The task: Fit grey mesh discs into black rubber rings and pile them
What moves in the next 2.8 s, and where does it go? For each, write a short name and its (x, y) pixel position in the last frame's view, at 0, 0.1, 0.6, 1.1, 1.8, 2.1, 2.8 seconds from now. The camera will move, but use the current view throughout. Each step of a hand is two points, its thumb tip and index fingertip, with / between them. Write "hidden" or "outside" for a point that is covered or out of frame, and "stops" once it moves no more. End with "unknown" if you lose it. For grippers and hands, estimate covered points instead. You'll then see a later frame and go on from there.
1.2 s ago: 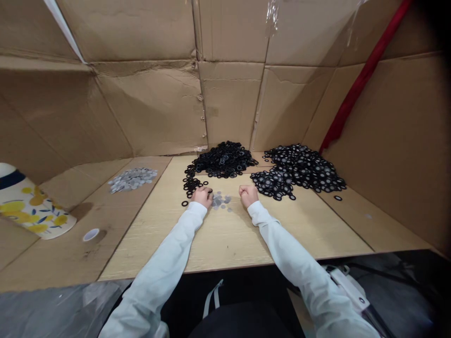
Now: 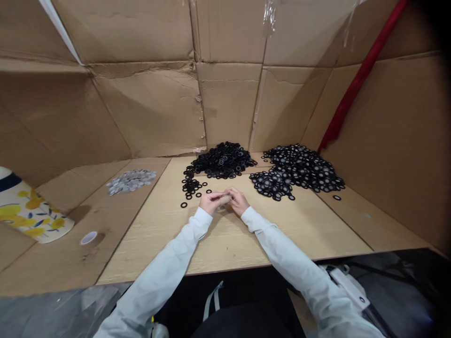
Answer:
left hand: (229, 199)/(229, 195) (229, 200)/(229, 195) (235, 204)/(232, 198) (236, 206)/(236, 202) (226, 192)/(228, 192) (213, 178)/(214, 193) (211, 178)/(221, 190)
right hand: (226, 198)/(221, 198) (226, 198)/(221, 198) (223, 200)/(223, 204) (224, 204)/(225, 208) (223, 196)/(220, 199) (216, 196)/(216, 193) (220, 193)/(219, 192)

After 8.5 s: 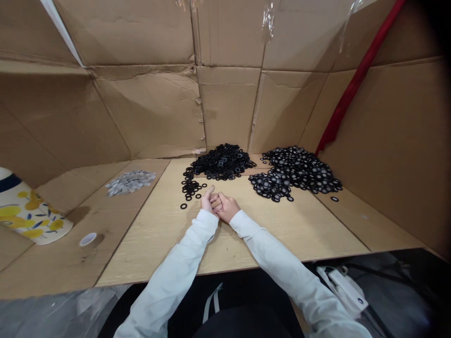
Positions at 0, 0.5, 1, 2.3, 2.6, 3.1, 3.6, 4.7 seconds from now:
right hand: (213, 208)/(213, 201) (213, 208)/(214, 202) (214, 206)/(214, 201) (216, 199)/(215, 203) (216, 199)/(215, 202) (215, 199)/(219, 202) stops

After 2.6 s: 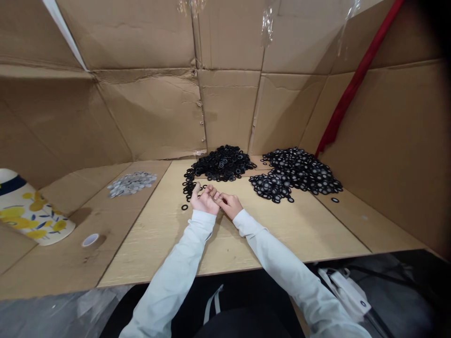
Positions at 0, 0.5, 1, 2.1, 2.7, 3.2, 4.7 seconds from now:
black rubber ring: hidden hidden hidden hidden (209, 194) (211, 196) (220, 192)
left hand: (199, 184)/(209, 190) (200, 184)/(211, 187) (200, 184)/(211, 186) (201, 184)/(211, 187) (210, 196)/(209, 192) (212, 197)/(212, 198) (220, 193)/(220, 190)
right hand: (217, 200)/(216, 203) (216, 200)/(219, 203) (215, 201)/(219, 203) (214, 202)/(219, 204) (222, 203)/(219, 198) (219, 204)/(215, 202) (222, 196)/(223, 194)

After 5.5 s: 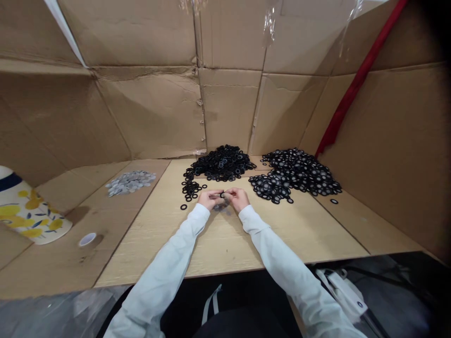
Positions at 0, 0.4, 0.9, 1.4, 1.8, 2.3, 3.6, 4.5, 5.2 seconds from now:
left hand: (226, 202)/(225, 192) (225, 199)/(225, 192) (224, 194)/(224, 193) (226, 195)/(224, 191) (229, 198)/(225, 194) (226, 197)/(225, 192) (227, 195)/(225, 188) (224, 198)/(227, 195) (225, 193)/(223, 189)

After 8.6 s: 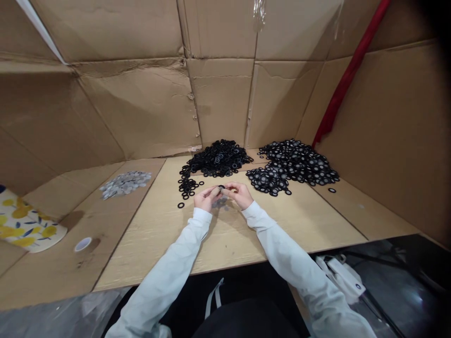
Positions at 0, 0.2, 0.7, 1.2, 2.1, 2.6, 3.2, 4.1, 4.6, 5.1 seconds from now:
black rubber ring: (221, 188) (222, 188) (222, 188) (221, 190) (222, 190) (224, 189) (225, 189) (266, 173) hidden hidden
grey mesh disc: (221, 189) (222, 189) (222, 189) (221, 190) (222, 190) (224, 190) (225, 190) (266, 173) hidden hidden
black rubber ring: hidden hidden hidden hidden hidden hidden hidden hidden (206, 184) (212, 192)
left hand: (220, 189)/(219, 187) (220, 190)/(219, 189) (222, 190)/(221, 189) (218, 186)/(229, 191) (218, 186)/(227, 190) stops
right hand: (222, 191)/(223, 189) (222, 192)/(222, 190) (222, 190)/(222, 190) (223, 190)/(222, 192) (224, 192)/(221, 190) (223, 189)/(221, 190) (224, 189)/(221, 190) (265, 173)/(266, 173) (225, 194)/(221, 192) (227, 194)/(222, 193)

